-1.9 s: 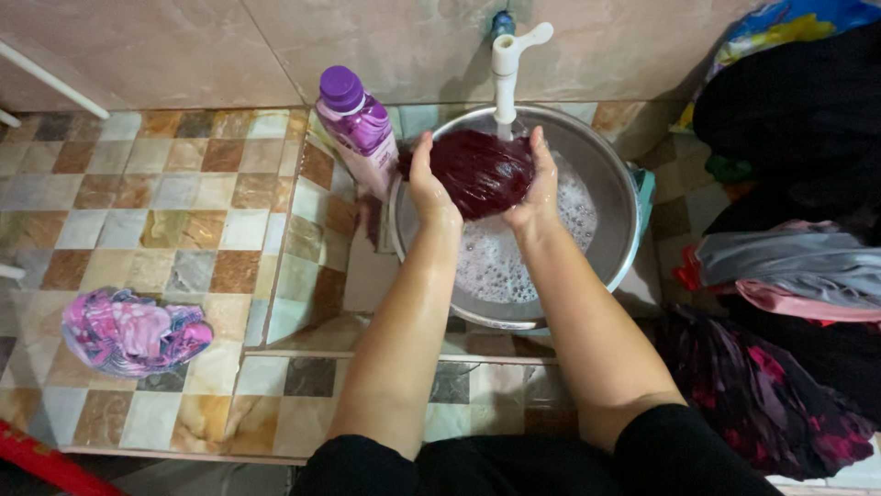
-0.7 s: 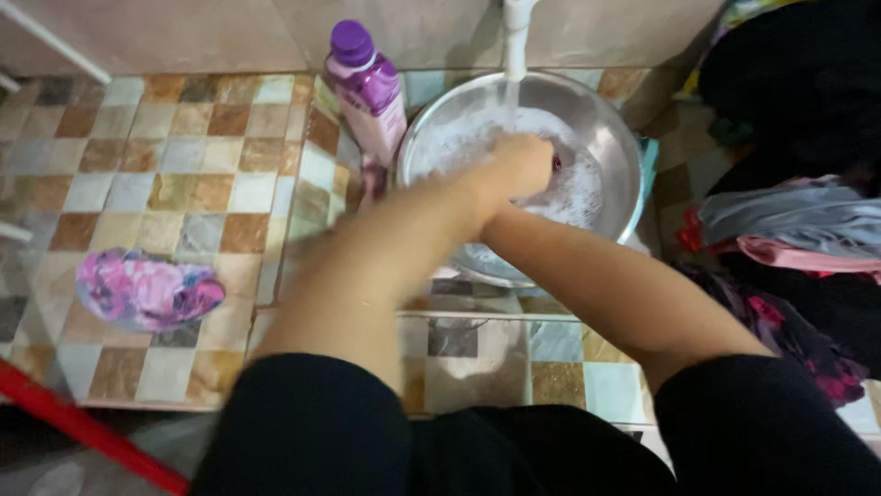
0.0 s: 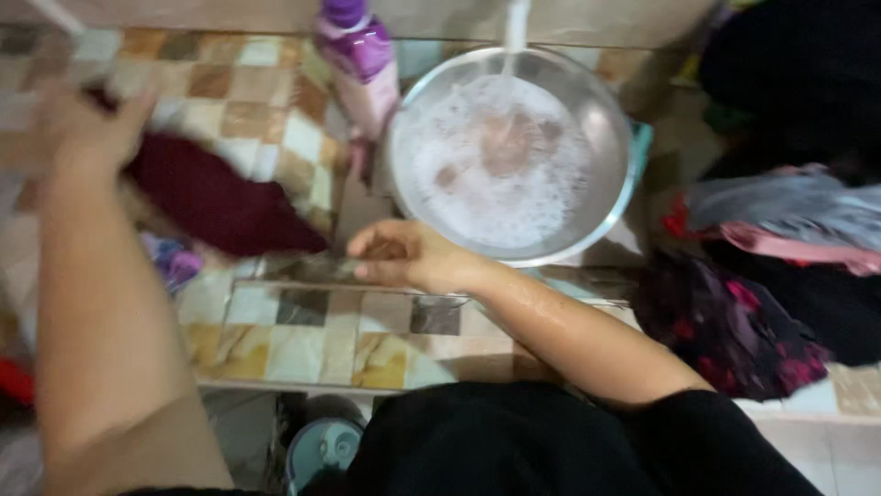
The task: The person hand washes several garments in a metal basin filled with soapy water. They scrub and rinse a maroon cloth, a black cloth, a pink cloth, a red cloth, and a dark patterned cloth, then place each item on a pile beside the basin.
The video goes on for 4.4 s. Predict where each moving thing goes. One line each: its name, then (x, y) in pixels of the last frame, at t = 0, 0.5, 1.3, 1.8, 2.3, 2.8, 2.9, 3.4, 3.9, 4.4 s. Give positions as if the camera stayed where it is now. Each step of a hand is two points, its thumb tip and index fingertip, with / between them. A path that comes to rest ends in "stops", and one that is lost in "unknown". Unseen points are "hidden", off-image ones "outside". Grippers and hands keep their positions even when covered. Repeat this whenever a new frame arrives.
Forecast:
small black cloth: hidden hidden (493, 176) (488, 171) (484, 180) (471, 167) (473, 182) (491, 113) (477, 155) (474, 150)
left hand: (163, 97)/(84, 80) (265, 147)/(218, 114) (464, 150)/(455, 138) (465, 136)/(465, 130) (482, 134)/(476, 125) (463, 90)/(475, 111) (483, 97)/(487, 118) (434, 79)/(413, 44) (498, 167)/(487, 173) (472, 96)/(483, 113)
right hand: (370, 268)/(359, 246) (838, 122)/outside (560, 123)/(565, 93) (515, 133)/(525, 138) (520, 123)/(538, 94) (473, 125)/(481, 129) (479, 124)/(486, 125) (537, 23)/(542, 43) (502, 111)/(510, 101) (498, 112)/(490, 113)

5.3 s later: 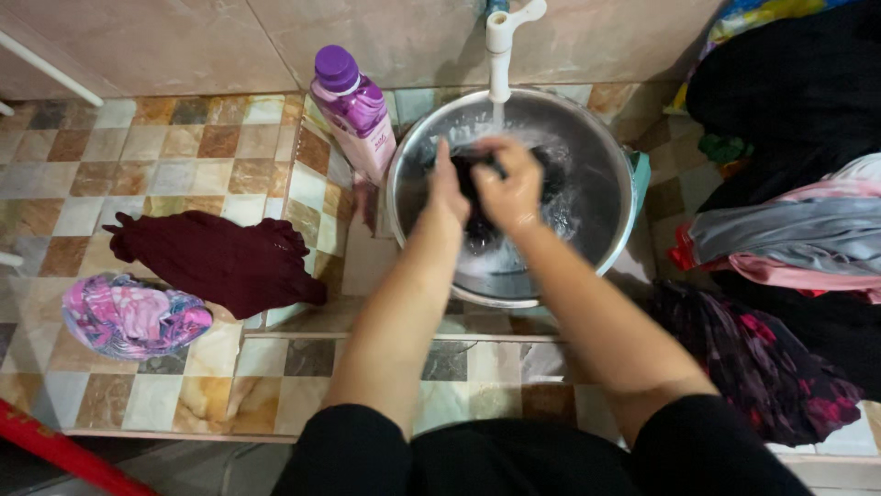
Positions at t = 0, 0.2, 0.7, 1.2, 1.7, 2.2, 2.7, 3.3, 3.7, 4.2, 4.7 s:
small black cloth: (475, 193) (495, 207) (512, 224) (481, 202) (495, 197) (497, 185) (496, 218) (507, 145) (502, 151) (487, 162) (455, 229)
left hand: (466, 145)/(481, 153) (499, 152)/(505, 160) (483, 210)/(470, 197) (474, 135)/(484, 145) (476, 218)/(466, 194) (467, 134)/(480, 153) (486, 210)/(477, 193) (475, 122)/(475, 136) (496, 114)/(481, 111) (486, 120)/(495, 129) (489, 198)/(494, 182)
right hand: (483, 168)/(484, 155) (489, 132)/(494, 143) (517, 192)/(524, 162) (469, 148)/(482, 161) (488, 244)/(499, 199) (546, 105)/(520, 137) (491, 232)/(503, 201) (529, 135)/(526, 125) (523, 145)/(498, 145) (468, 154)/(488, 157) (440, 273)/(432, 270)

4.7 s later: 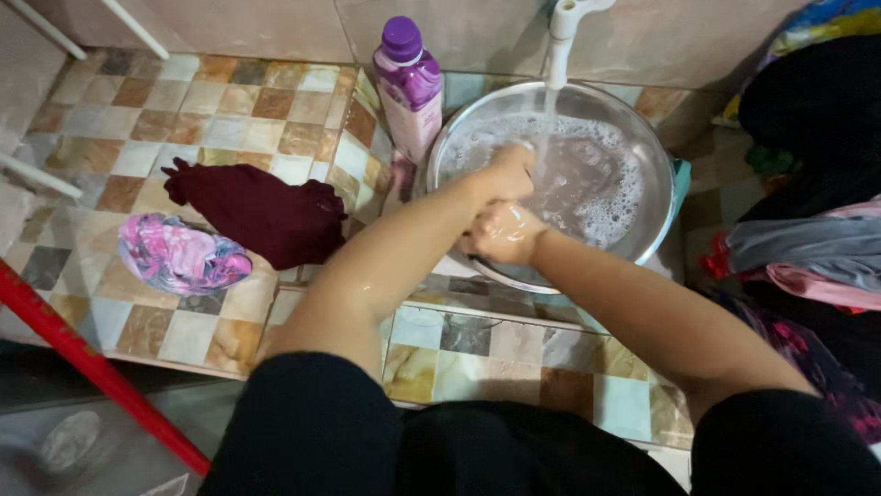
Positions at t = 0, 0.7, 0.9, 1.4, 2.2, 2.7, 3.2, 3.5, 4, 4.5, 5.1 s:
small black cloth: (498, 204) (299, 138) stops
bunch of pink, grey and white garments: (808, 254) (844, 238) (867, 202) (559, 195) (534, 208) (563, 167) (562, 162) (561, 194) (554, 159) (551, 199) (545, 176)
left hand: (531, 183)/(538, 167) (259, 116)/(214, 100) (314, 120)/(292, 88) (555, 136)/(529, 87) (522, 158)/(518, 157) (575, 31)/(585, 19) (540, 25)/outside (489, 128)/(494, 121) (525, 164)/(511, 125) (516, 186)/(518, 164) (514, 105)/(531, 116)
right hand: (474, 247)/(467, 243) (821, 263)/(847, 206) (879, 215)/outside (633, 141)/(686, 77) (583, 137)/(591, 127) (630, 126)/(609, 86) (640, 120)/(651, 85) (517, 200)/(508, 173) (633, 51)/(610, 42) (567, 176)/(569, 144) (537, 133)/(538, 139)

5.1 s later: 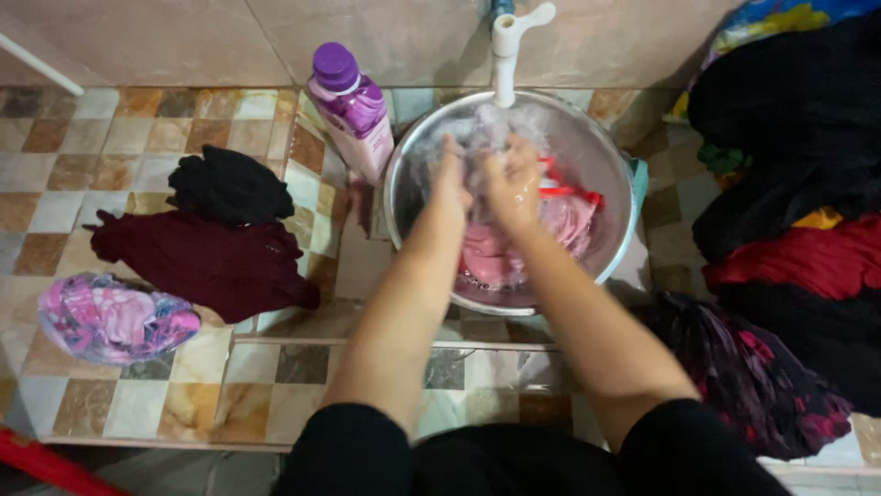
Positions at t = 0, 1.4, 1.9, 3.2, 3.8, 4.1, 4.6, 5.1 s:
bunch of pink, grey and white garments: (502, 207) (517, 227) (499, 247) (514, 223) (504, 213) (504, 212) (504, 218) (503, 222)
left hand: (466, 132)/(485, 141) (502, 170)/(501, 181) (475, 195)/(466, 207) (481, 180)/(481, 184) (480, 150)/(465, 148) (491, 270)/(494, 243) (496, 229)/(488, 219) (435, 249)/(450, 233)
right hand: (490, 163)/(492, 168) (600, 105)/(591, 124) (516, 207)/(520, 184) (518, 177)/(533, 167) (538, 153)/(561, 149) (530, 259)/(533, 236) (538, 208)/(563, 182) (586, 215)/(579, 212)

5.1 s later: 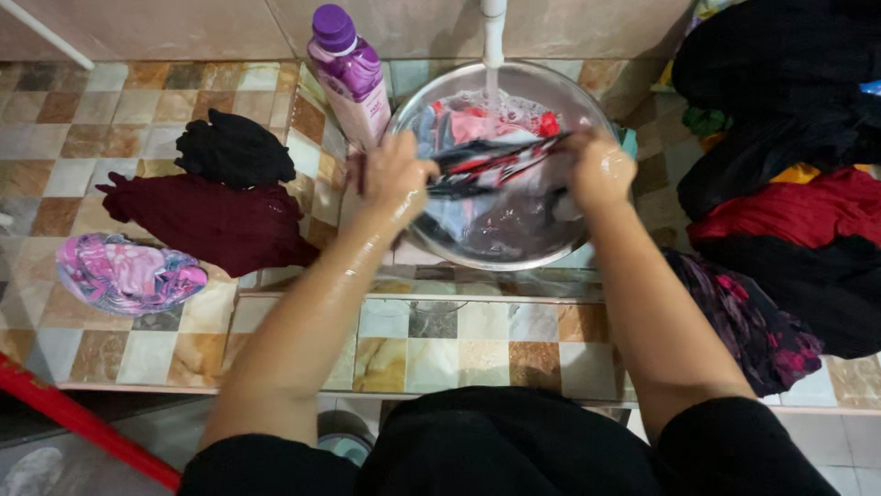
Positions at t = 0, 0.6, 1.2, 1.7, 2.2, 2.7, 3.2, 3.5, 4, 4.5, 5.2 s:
bunch of pink, grey and white garments: (489, 163) (489, 136) (498, 126) (480, 96) (505, 81) (486, 123) (491, 128) (507, 55) (483, 146) (478, 116) (497, 149)
left hand: (424, 189)/(438, 172) (450, 170)/(436, 110) (456, 178)/(457, 158) (385, 64)/outside unknown
right hand: (570, 156)/(563, 153) (544, 145)/(552, 95) (505, 178)/(505, 155) (582, 87)/(560, 40) (632, 16)/(632, 3) (499, 181)/(506, 162) (483, 93)/(483, 50) unknown

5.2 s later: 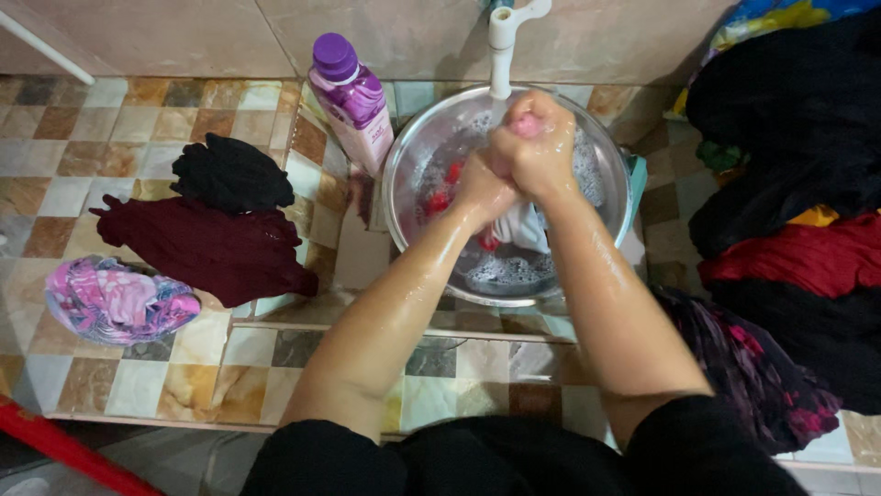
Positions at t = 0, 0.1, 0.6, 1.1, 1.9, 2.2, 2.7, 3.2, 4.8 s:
bunch of pink, grey and white garments: (507, 186) (505, 195) (473, 136) (485, 134) (512, 139) (475, 133) (468, 215) (266, 140) (240, 146)
red cloth: (797, 258) (797, 258) (797, 258) (797, 258) (797, 258) (797, 258) (797, 258) (797, 258) (872, 191)
left hand: (535, 180)/(531, 162) (531, 200)/(534, 174) (484, 95)/(471, 86) (468, 110)/(474, 105) (513, 118)/(514, 116) (457, 111)/(473, 110) (476, 226)/(476, 224) (210, 76)/(237, 86) (523, 232)/(516, 210)
right hand: (493, 131)/(514, 128) (487, 150)/(500, 135) (468, 169)/(483, 130) (517, 111)/(511, 102) (552, 123)/(535, 129) (484, 149)/(507, 137) (414, 315)/(403, 308) (452, 189)/(482, 158) outside

